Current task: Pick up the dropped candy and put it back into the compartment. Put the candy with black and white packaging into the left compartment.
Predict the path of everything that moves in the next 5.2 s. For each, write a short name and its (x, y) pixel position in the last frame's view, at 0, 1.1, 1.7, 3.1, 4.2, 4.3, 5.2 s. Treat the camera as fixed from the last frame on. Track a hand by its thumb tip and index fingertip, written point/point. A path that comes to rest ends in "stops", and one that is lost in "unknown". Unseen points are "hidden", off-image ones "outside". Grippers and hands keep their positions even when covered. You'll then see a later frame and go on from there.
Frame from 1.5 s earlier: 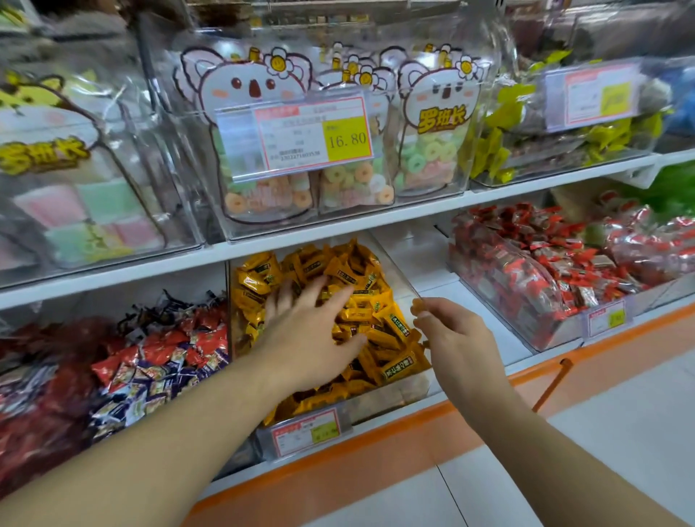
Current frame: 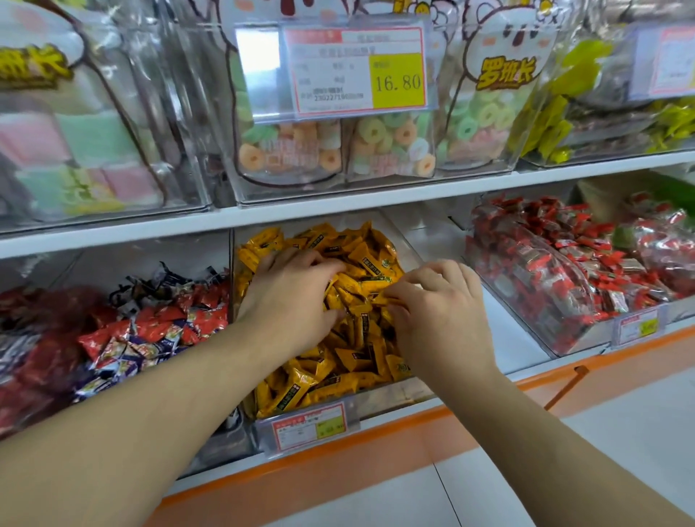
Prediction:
left hand: (351, 306)/(350, 253) (336, 348)/(325, 272) outside outside outside outside outside
right hand: (397, 308)/(394, 299) (402, 321)/(404, 272) (75, 513)/(31, 489) (90, 367)/(58, 358) outside outside (92, 377)/(55, 366)

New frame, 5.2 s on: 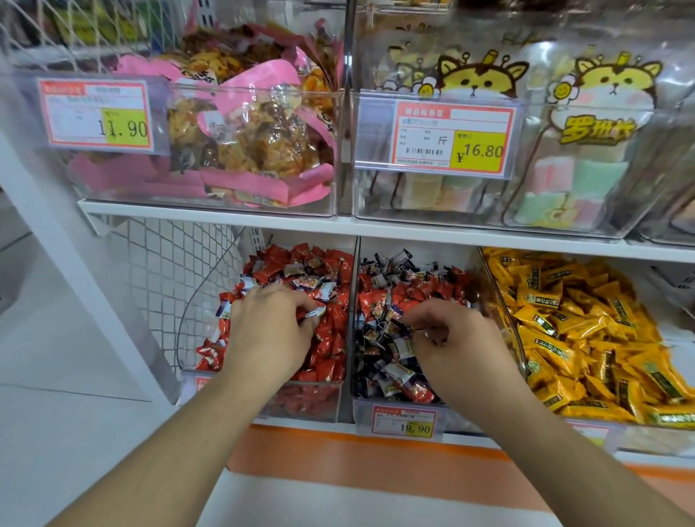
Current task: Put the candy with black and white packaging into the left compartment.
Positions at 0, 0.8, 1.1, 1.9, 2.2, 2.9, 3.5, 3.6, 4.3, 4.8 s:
black and white wrapped candy: (315, 312) (397, 317) hidden hidden hidden hidden hidden hidden hidden hidden
black and white wrapped candy: (325, 290) (326, 290) (326, 289) (317, 287) (373, 320) (404, 325) hidden hidden hidden hidden
left hand: (317, 312)/(315, 302) (349, 307)/(349, 302) (321, 292)/(318, 271) (324, 294)/(328, 267) (383, 336)/(393, 300) (410, 330)/(408, 319) (312, 276)/(315, 257) (312, 280)/(313, 262) (357, 306)/(351, 288) (341, 303)/(344, 286)
right hand: (419, 334)/(399, 318) (404, 327)/(400, 308) (423, 337)/(411, 304) (417, 341)/(400, 323) (386, 323)/(387, 323) (420, 328)/(419, 324) (435, 343)/(428, 333) (431, 340)/(422, 332) (409, 331)/(399, 321) (429, 319)/(430, 304)

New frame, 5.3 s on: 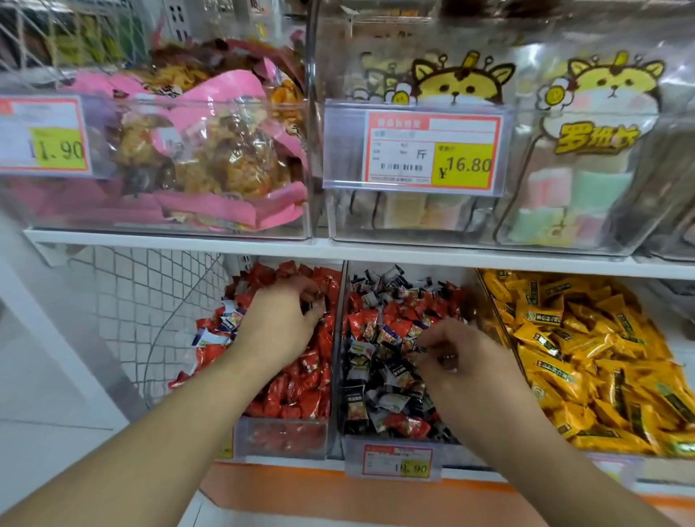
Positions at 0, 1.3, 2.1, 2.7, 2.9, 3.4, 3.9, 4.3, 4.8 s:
black and white wrapped candy: hidden hidden (314, 310) (411, 343) hidden hidden hidden hidden hidden
left hand: (320, 304)/(315, 283) (303, 320)/(314, 312) (316, 311)/(318, 292) (402, 354)/(399, 353) (340, 354)/(341, 351) (216, 316)/(216, 297) (211, 328)/(214, 309) (216, 334)/(224, 322) (285, 297)/(288, 288)
right hand: (421, 350)/(418, 346) (430, 358)/(426, 315) (417, 372)/(406, 346) (410, 372)/(413, 340) (417, 375)/(416, 315) (274, 301)/(278, 271) (282, 298)/(277, 294) (275, 305)/(286, 308) (401, 343)/(399, 335)

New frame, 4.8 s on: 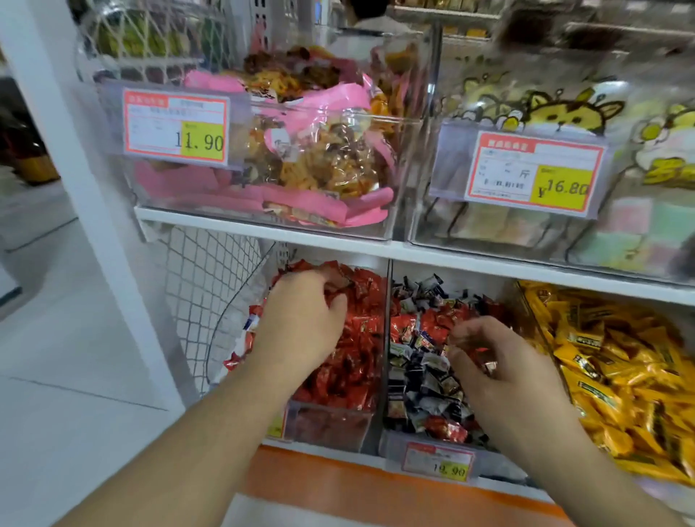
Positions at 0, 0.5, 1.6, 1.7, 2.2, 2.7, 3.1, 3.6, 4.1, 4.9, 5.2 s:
black and white wrapped candy: hidden hidden hidden hidden hidden (278, 317) (293, 301) hidden hidden hidden hidden
black and white wrapped candy: hidden hidden hidden hidden hidden hidden hidden hidden (302, 302) (322, 309) (418, 344)
left hand: (340, 291)/(343, 283) (350, 284)/(345, 279) (370, 346)/(373, 332) (325, 334)/(329, 320) (248, 312)/(252, 278) (225, 292)/(242, 281) (233, 307)/(250, 287) (307, 340)/(323, 325) (313, 307)/(302, 288) (332, 312)/(327, 300) (430, 347)/(418, 335)
right hand: (452, 347)/(452, 339) (452, 342)/(451, 336) (460, 361)/(474, 346) (456, 364)/(463, 332) (279, 309)/(269, 291) (263, 321)/(266, 312) (277, 300)/(274, 293) (438, 359)/(436, 330) (457, 355)/(445, 351) (438, 367)/(423, 353) (420, 371)/(416, 334)

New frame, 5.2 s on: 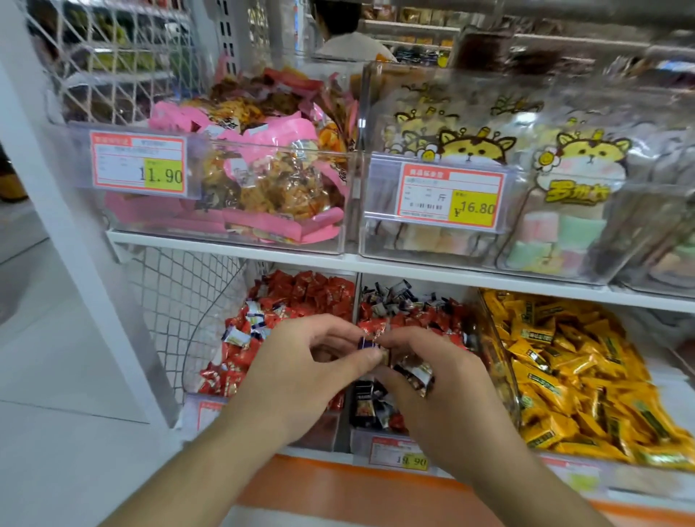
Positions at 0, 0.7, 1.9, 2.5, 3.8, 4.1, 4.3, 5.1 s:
black and white wrapped candy: (371, 347) (430, 365) (427, 370) hidden hidden hidden hidden hidden
black and white wrapped candy: hidden hidden hidden hidden (268, 334) (266, 318) (344, 323) hidden
left hand: (380, 349)/(371, 339) (284, 310)/(288, 305) (287, 308)/(289, 305) (376, 358)/(377, 347) (205, 319)/(206, 284) (220, 325)/(227, 289) (270, 336)/(285, 308) (211, 327)/(223, 288)
right hand: (375, 372)/(370, 338) (412, 368)/(409, 342) (408, 378)/(397, 358) (398, 362)/(413, 370) (270, 339)/(264, 322) (268, 316)/(257, 306) (349, 318)/(340, 311) (260, 328)/(258, 307)

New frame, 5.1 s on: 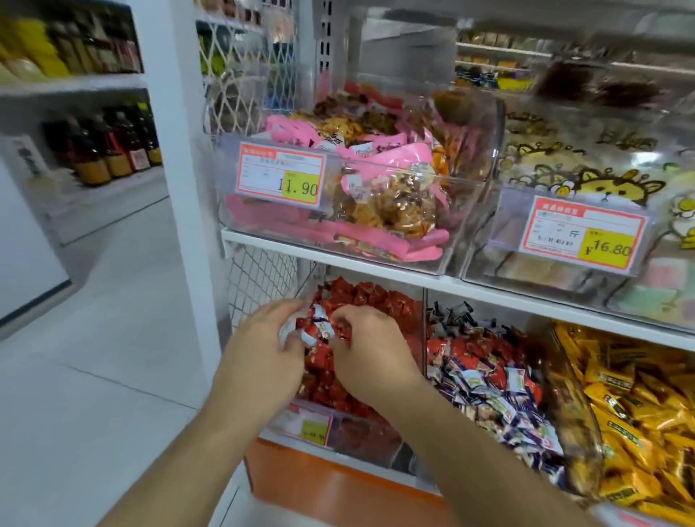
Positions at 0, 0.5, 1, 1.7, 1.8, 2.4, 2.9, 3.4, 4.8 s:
black and white wrapped candy: (325, 329) (320, 331) (342, 321) hidden hidden hidden hidden hidden hidden
black and white wrapped candy: hidden hidden hidden hidden hidden (305, 327) (450, 351) hidden hidden
left hand: (293, 329)/(305, 293) (291, 329)/(303, 295) (311, 330)/(324, 309) (302, 323)/(317, 299) (295, 315)/(307, 297) (280, 303)/(299, 299) (357, 341)/(375, 334) (299, 325)/(318, 298) (287, 329)/(306, 314)
right hand: (334, 335)/(332, 314) (326, 341)/(319, 335) (343, 327)/(351, 331) (418, 373)/(406, 351) (364, 357)/(358, 337) (318, 333)/(309, 337) (449, 359)/(461, 362) (436, 371)/(427, 353) (329, 358)/(315, 340)

